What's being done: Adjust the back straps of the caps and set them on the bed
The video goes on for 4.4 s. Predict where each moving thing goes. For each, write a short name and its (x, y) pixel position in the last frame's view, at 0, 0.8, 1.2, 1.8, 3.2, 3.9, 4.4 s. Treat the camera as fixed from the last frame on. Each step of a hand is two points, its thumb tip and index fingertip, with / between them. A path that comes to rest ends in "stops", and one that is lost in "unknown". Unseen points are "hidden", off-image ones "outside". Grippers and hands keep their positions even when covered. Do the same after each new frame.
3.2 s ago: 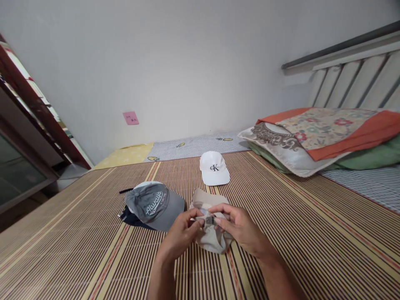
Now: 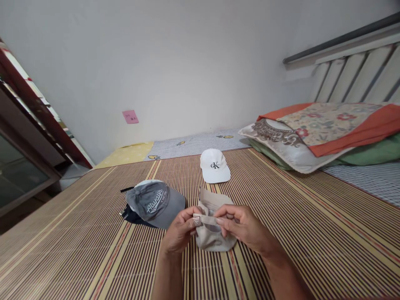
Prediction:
left hand: (199, 219)/(199, 223) (201, 217)/(201, 226) (203, 217)/(203, 225) (210, 218)/(205, 225) (207, 211)/(202, 224) (195, 212)/(206, 212) (200, 213)/(198, 218)
right hand: (215, 220)/(213, 223) (218, 224)/(220, 230) (217, 224)/(218, 229) (212, 223)/(213, 223) (236, 209)/(230, 210) (230, 215)/(233, 225) (237, 221)/(237, 223)

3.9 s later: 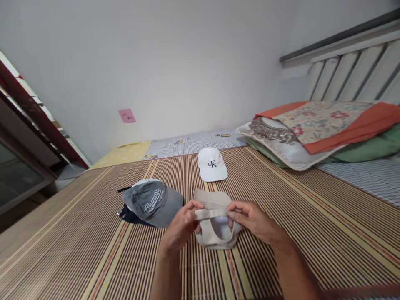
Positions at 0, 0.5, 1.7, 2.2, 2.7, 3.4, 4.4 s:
left hand: (191, 210)/(202, 210) (196, 211)/(195, 217) (199, 217)/(195, 217) (200, 220)/(196, 218) (200, 213)/(197, 218) (196, 207)/(194, 218) (194, 213)/(193, 220)
right hand: (226, 213)/(229, 222) (233, 218)/(233, 221) (235, 210)/(232, 213) (235, 210)/(232, 212) (235, 210)/(231, 212) (234, 210)/(231, 212) (236, 219)/(233, 222)

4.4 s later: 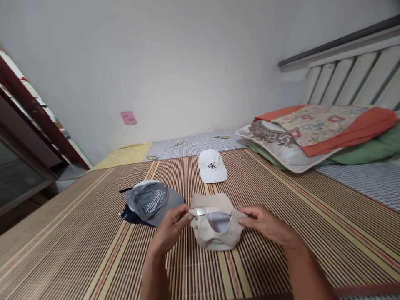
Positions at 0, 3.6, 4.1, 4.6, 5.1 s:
beige baseball cap: (215, 222) (226, 244) (219, 243) (214, 241) (218, 241)
left hand: (195, 213)/(194, 220) (187, 207)/(193, 206) (179, 204)/(191, 202) (177, 203)/(192, 204) (181, 204)/(198, 205)

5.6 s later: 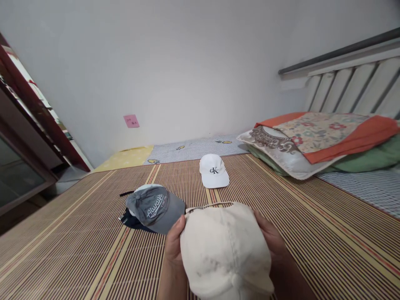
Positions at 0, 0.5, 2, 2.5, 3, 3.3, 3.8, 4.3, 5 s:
beige baseball cap: (226, 253) (225, 253) (219, 241) (219, 242) (225, 240) (227, 238) (226, 239) (228, 237) (246, 214)
left hand: (186, 217)/(195, 215) (182, 214)/(190, 218) (189, 205)/(195, 206) (191, 210)/(194, 208) (195, 208)/(200, 207) (197, 207)/(202, 206) (194, 207)/(203, 205) (196, 205)/(203, 205) (223, 220)/(227, 217)
right hand: (250, 210)/(237, 209) (252, 210)/(240, 212) (241, 199)/(234, 198) (235, 209)/(235, 205) unknown

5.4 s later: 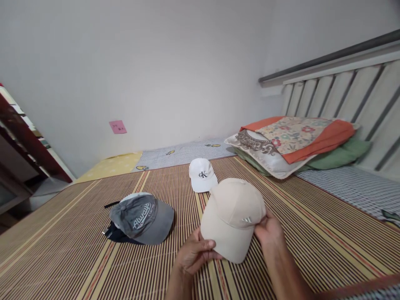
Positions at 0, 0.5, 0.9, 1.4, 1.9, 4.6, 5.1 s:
beige baseball cap: (233, 217) (223, 208) (209, 200) (216, 206) (217, 207) hidden (176, 179)
left hand: (216, 243)/(217, 227) (207, 235)/(205, 213) (188, 223)/(187, 207) (189, 222)/(190, 212) (189, 223)/(191, 218) unknown
right hand: (260, 202)/(256, 195) (255, 199)/(250, 201) (243, 198)/(237, 198) (241, 198)/(238, 194) (243, 197)/(237, 197) (217, 223)/(218, 228) (216, 222)/(218, 229)

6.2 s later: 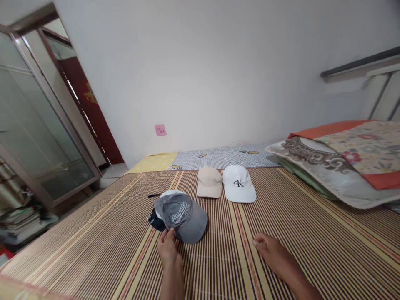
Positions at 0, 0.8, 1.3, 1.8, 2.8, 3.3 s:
grey cap with 'Always' lettering: (181, 217) (183, 216) (188, 217) (216, 240) (231, 237) (231, 234)
left hand: (171, 228)/(167, 230) (173, 227)/(172, 225) (175, 217)/(174, 210) (193, 214)/(192, 210) (203, 214)/(199, 209) (201, 215)/(196, 207)
right hand: (255, 240)/(256, 248) (255, 239)/(256, 248) (254, 240)/(255, 247) (246, 232)/(243, 244) (255, 255)/(237, 235) (252, 253)/(236, 232)

